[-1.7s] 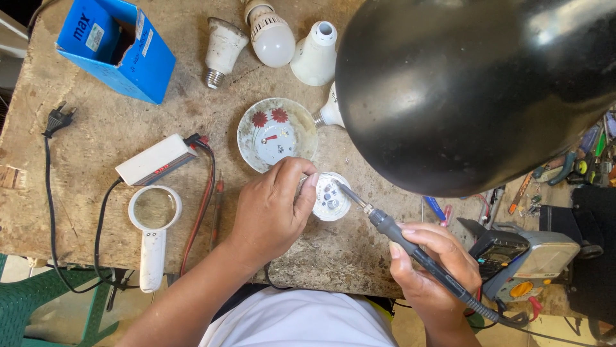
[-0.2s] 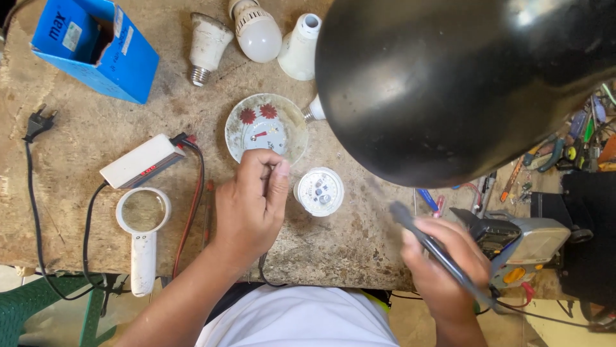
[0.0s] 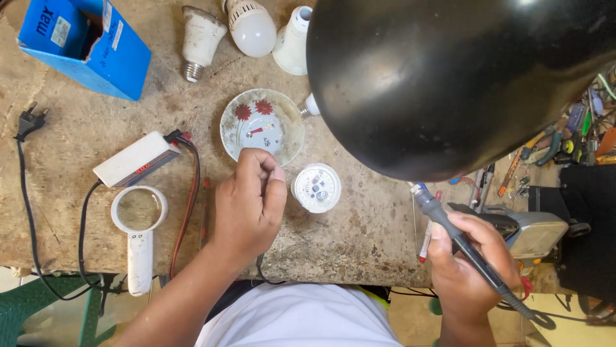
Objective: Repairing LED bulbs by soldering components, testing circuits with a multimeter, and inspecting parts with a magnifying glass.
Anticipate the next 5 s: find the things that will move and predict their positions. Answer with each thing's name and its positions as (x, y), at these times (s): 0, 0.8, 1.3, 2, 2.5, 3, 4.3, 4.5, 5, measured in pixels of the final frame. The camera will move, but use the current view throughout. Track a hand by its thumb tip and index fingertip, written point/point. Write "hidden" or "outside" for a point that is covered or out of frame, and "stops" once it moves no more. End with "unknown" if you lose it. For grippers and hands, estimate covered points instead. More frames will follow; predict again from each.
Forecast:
soldering iron: (456, 236) (413, 221) (403, 232) (397, 231) (398, 232) (395, 233) (421, 240) (459, 251) (460, 240)
left hand: (277, 176)/(273, 172) (299, 176)/(295, 172) (299, 175)/(295, 171) (300, 175)/(297, 172) (300, 175)/(297, 172) (300, 176)/(300, 173) (299, 176)/(296, 171) (293, 174)/(292, 170) (272, 174)/(270, 179)
right hand: (439, 228)/(450, 221) (398, 216)/(405, 205) (387, 227)/(396, 218) (381, 225)/(387, 217) (381, 228)/(387, 217) (380, 228)/(385, 218) (407, 233)/(417, 224) (448, 251)/(462, 241) (444, 228)/(452, 220)

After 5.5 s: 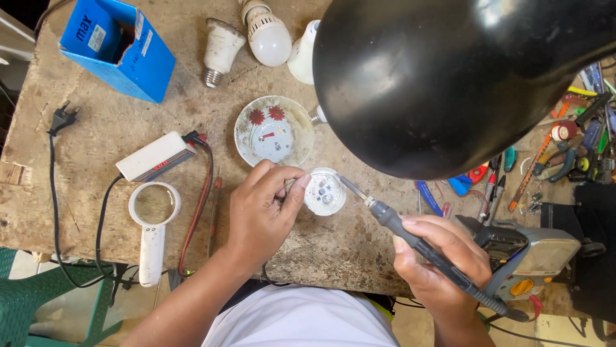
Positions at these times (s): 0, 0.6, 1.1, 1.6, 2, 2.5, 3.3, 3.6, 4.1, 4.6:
soldering iron: (416, 242) (403, 238) (404, 238) (405, 240) (405, 240) (410, 240) (403, 240) (402, 240) (509, 263) outside
thin solder wire: (306, 175) (311, 174) (311, 173) (313, 175) (314, 175) (311, 174) (315, 176) (314, 176) (279, 163) (245, 176)
left hand: (304, 180)/(303, 178) (305, 179)/(306, 171) (305, 178)/(304, 172) (308, 181)/(308, 172) (310, 180)/(309, 174) (307, 180)/(306, 172) (309, 181)/(310, 174) (309, 180)/(308, 173) (278, 168)/(278, 162) (237, 179)/(238, 175)
right hand: (400, 240)/(409, 228) (389, 235)/(394, 223) (390, 236)/(397, 224) (389, 236)/(396, 224) (389, 236)/(395, 224) (396, 237)/(402, 225) (387, 237)/(391, 225) (387, 236)/(391, 224) (503, 268)/(512, 251) outside

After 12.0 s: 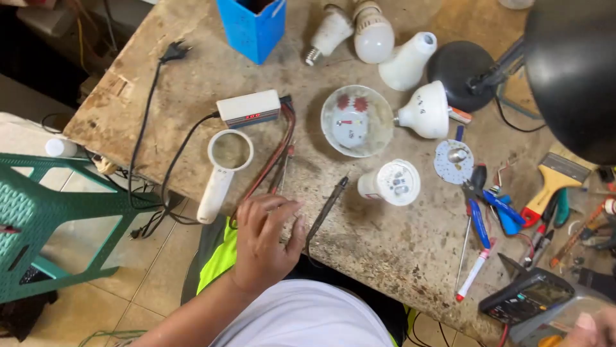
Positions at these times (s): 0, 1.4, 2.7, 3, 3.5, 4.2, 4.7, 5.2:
white magnifying glass: (222, 172) (520, 222) (412, 214) (432, 219) (427, 227) (422, 231) (416, 235) (413, 237)
open LED bulb with exposed circuit board: (398, 182) (398, 182) (400, 180) (397, 189) (400, 192) stops
left hand: (298, 214)/(298, 201) (437, 227)/(431, 193) (413, 226)/(402, 158) (412, 225)/(412, 169) (418, 231)/(414, 175) (414, 234)/(410, 180) stops

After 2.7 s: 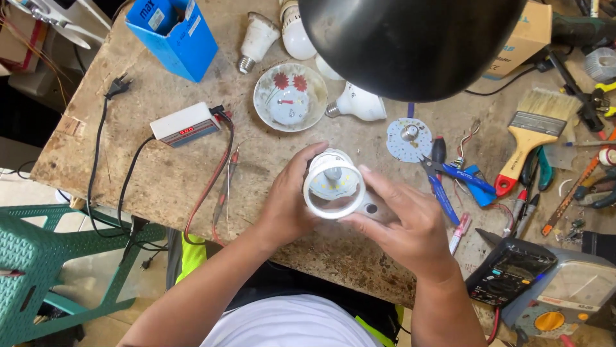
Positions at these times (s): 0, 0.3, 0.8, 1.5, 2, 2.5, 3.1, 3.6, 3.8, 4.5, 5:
white magnifying glass: (362, 200) (383, 202) (379, 211) (375, 215) (370, 221) (368, 223) (372, 219) (374, 218) (375, 216) (368, 219) (365, 219)
open LED bulb with exposed circuit board: (330, 166) (329, 176) (329, 178) (329, 180) (331, 179) (331, 180) (330, 179) (326, 173) (327, 171) (330, 170) (337, 173)
left hand: (346, 210)/(321, 143) (345, 210)/(333, 152) (348, 215)/(331, 157) (346, 218)/(329, 163) (347, 218)/(329, 162) (347, 215)/(330, 163) (347, 220)/(328, 162) (343, 207)/(320, 156) (339, 202)/(317, 150) (350, 203)/(323, 150) (350, 211)/(332, 156)
right hand: (348, 215)/(365, 166) (362, 220)/(392, 171) (360, 231)/(386, 179) (355, 233)/(379, 181) (352, 238)/(369, 187) (351, 240)/(368, 188) (353, 238)/(374, 185) (353, 236)/(377, 184) (353, 234)/(379, 182) (349, 234)/(373, 184) (346, 235)/(370, 186)

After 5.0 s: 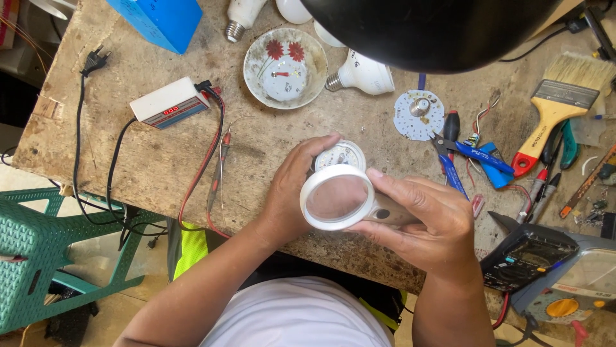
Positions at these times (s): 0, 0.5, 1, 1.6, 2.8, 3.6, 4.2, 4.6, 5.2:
white magnifying glass: (370, 205) (369, 205) (369, 206) (386, 199) (378, 206) (376, 207) (378, 206) (383, 199) (438, 171)
open LED bulb with exposed circuit board: (339, 157) (342, 160) (342, 159) (337, 162) (335, 162) (334, 161) (331, 160) (328, 155) (318, 141)
left hand: (353, 200)/(332, 139) (357, 204)/(337, 145) (359, 205)/(338, 145) (359, 205)/(335, 145) (351, 196)/(331, 147) (351, 196)/(329, 145) (350, 195)/(324, 141) (346, 191)/(323, 134) (335, 167)/(299, 108)
right hand: (348, 229)/(375, 175) (347, 229)/(376, 174) (348, 229)/(376, 174) (362, 221)/(396, 168) (357, 228)/(386, 174) (355, 230)/(383, 176) (356, 231)/(383, 175) (359, 222)/(393, 167) (404, 178)/(464, 130)

